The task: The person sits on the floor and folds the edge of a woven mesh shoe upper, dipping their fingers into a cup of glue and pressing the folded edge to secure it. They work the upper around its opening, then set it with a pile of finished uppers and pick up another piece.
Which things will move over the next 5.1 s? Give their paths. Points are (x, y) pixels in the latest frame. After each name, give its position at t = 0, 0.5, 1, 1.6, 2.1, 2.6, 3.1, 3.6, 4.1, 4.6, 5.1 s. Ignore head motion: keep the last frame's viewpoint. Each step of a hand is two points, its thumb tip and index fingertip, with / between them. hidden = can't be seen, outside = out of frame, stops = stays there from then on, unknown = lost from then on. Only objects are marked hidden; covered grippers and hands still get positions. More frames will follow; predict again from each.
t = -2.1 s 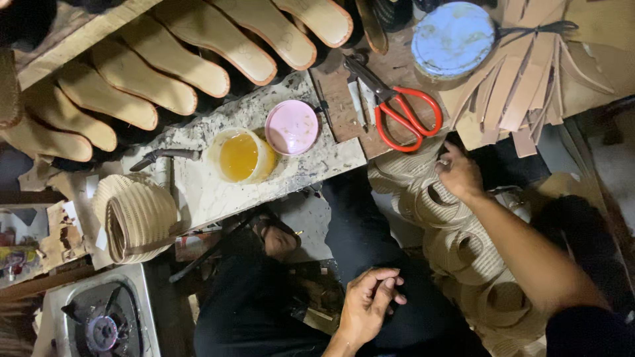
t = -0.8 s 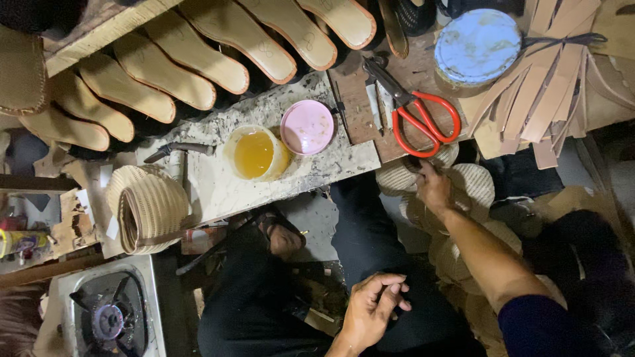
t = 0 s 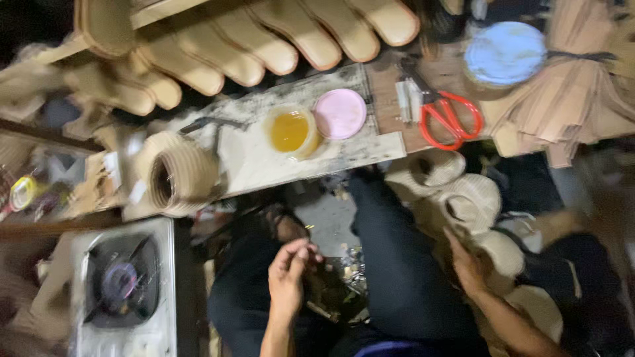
beige woven mesh shoe upper with brown tab: (179, 173) (179, 173) (179, 173) (179, 173) (179, 173) (179, 173) (179, 173) (179, 173) (179, 173) (184, 177) (245, 254)
left hand: (304, 250)/(310, 244) (297, 276)/(302, 267) (314, 295)/(318, 289) (315, 281)/(320, 275) (284, 267)/(289, 260) (271, 274)/(275, 264) (277, 283)/(281, 275) (274, 272)/(278, 264) (208, 199)/(190, 184) (202, 243)/(207, 241) (281, 280)/(269, 268)
right hand: (451, 243)/(440, 219) (407, 192)/(396, 168) (374, 165)/(368, 151) (392, 164)/(391, 152) (438, 228)/(429, 205) (454, 181)/(479, 166) (455, 151)/(484, 139) (450, 191)/(472, 172) (447, 217)/(450, 192) (439, 195)/(439, 173) (308, 153)/(299, 115)

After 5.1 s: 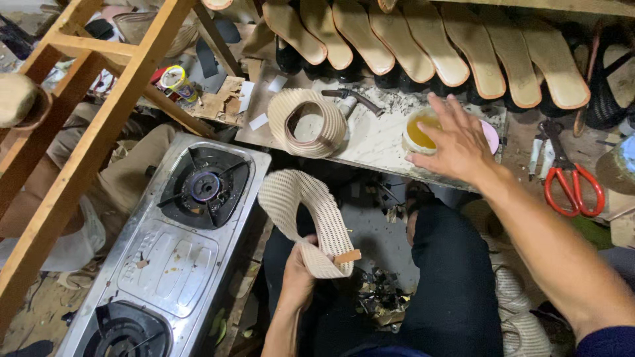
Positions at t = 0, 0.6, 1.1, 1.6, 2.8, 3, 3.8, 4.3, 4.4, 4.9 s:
beige woven mesh shoe upper with brown tab: (310, 218) (357, 271) (366, 293) (359, 300) (349, 290) (360, 288) (359, 282) (337, 281) (340, 280) (362, 285)
left hand: (327, 257)/(318, 241) (353, 238)/(359, 232) (371, 244)/(381, 237) (371, 245)/(382, 238) (345, 244)/(353, 236) (359, 242)/(366, 232) (341, 234)/(345, 224) (328, 230)/(336, 224) (333, 232)/(340, 225) (358, 236)/(369, 228)
right hand: (413, 161)/(422, 126) (419, 233)/(412, 218) (412, 259)/(385, 240) (414, 255)/(392, 249) (420, 199)/(423, 195) (393, 277)/(379, 250) (424, 217)/(408, 207) (422, 151)/(432, 141) (423, 168)/(433, 166) (402, 249)/(382, 233)

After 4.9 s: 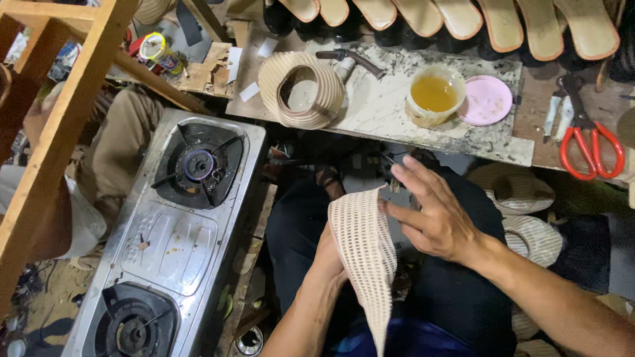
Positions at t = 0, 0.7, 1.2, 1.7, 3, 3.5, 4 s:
beige woven mesh shoe upper with brown tab: (365, 258) (371, 271) (368, 271) (369, 273) (356, 254) (357, 259) (338, 258)
left hand: (360, 209)/(371, 201) (356, 216)/(367, 208) (358, 211)/(365, 207) (374, 221)/(384, 221) (364, 210)/(374, 212) (368, 219)/(379, 220) (344, 218)/(358, 218)
right hand: (406, 221)/(385, 205) (402, 227)/(391, 209) (416, 236)/(398, 233) (406, 179)/(406, 154) (412, 233)/(389, 220) (402, 211)/(394, 179) (431, 117)/(442, 112)

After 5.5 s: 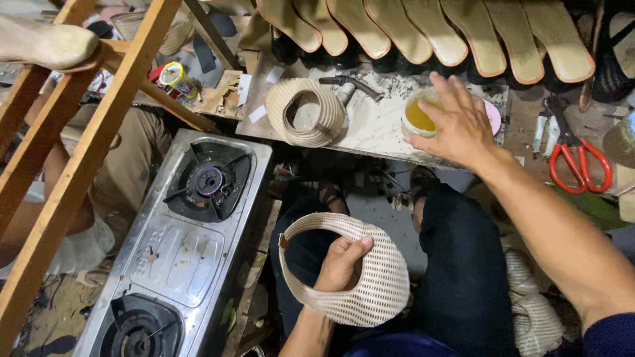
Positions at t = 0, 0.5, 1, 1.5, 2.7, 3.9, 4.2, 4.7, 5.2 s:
beige woven mesh shoe upper with brown tab: (354, 273) (351, 270) (356, 280) (361, 277) (362, 303) (360, 289) (360, 294) (366, 293) (355, 285)
left hand: (367, 239)/(377, 239) (361, 235)/(373, 235) (373, 244)/(385, 246) (377, 247)/(382, 262) (383, 267)/(399, 261) (367, 245)/(381, 234) (369, 249)/(383, 237) (376, 246)/(382, 244) (351, 241)/(366, 242)
right hand: (412, 140)/(421, 107) (409, 237)/(397, 219) (414, 239)/(392, 228) (401, 199)/(398, 177) (413, 256)/(387, 252) (409, 245)/(392, 228) (411, 240)/(388, 230) (397, 247)/(384, 206) (417, 133)/(428, 116)

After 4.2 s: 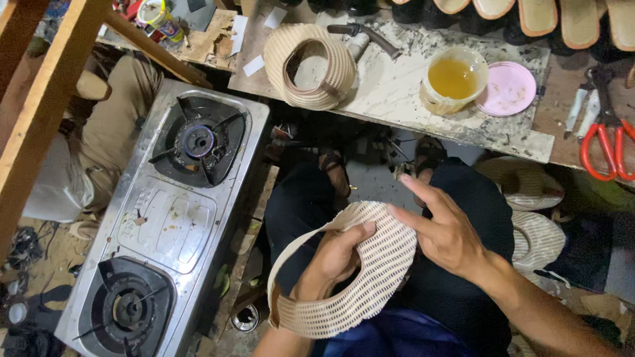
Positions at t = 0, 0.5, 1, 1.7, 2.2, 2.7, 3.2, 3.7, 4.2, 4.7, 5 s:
beige woven mesh shoe upper with brown tab: (357, 270) (364, 270) (352, 259) (365, 263) (359, 260) (359, 257) (364, 242) (358, 244) (371, 253) (368, 248) (366, 241)
left hand: (370, 225)/(385, 213) (378, 223)/(385, 221) (351, 215)/(367, 216) (372, 223)/(387, 210) (362, 216)/(379, 208) (358, 212)/(378, 205) (367, 207)/(376, 201) (359, 210)/(361, 197) (376, 219)/(382, 198) (375, 212)/(379, 195) (369, 206)/(374, 185)
right hand: (416, 219)/(393, 208) (400, 225)/(391, 181) (434, 101)/(448, 82) (411, 199)/(394, 188) (416, 204)/(397, 184) (406, 210)/(407, 176) (425, 133)/(432, 107) (434, 133)/(446, 133) (412, 216)/(397, 194) (416, 217)/(398, 207) (422, 221)/(403, 217)

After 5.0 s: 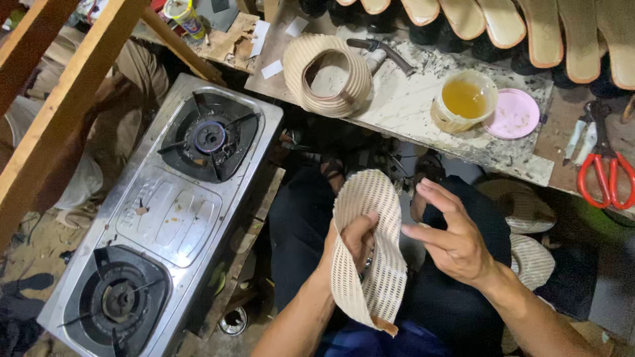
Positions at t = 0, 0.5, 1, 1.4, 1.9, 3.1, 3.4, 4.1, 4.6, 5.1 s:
beige woven mesh shoe upper with brown tab: (369, 248) (364, 250) (355, 245) (358, 248) (353, 239) (351, 233) (355, 234) (352, 226) (338, 227) (342, 215)
left hand: (374, 214)/(380, 194) (381, 227)/(390, 225) (369, 219)/(380, 218) (376, 221)/(388, 219) (365, 211)/(376, 211) (373, 215)/(381, 226) (377, 218)/(388, 223) (384, 224)/(383, 221) (362, 221)/(370, 223) (367, 213)/(379, 217)
right hand: (424, 233)/(406, 227) (443, 155)/(451, 130) (454, 142)/(461, 139) (410, 228)/(392, 208) (415, 233)/(397, 226) (405, 240)/(398, 213) (412, 244)/(396, 227) (396, 230)/(404, 182) (440, 125)/(456, 96) (415, 233)/(407, 208)

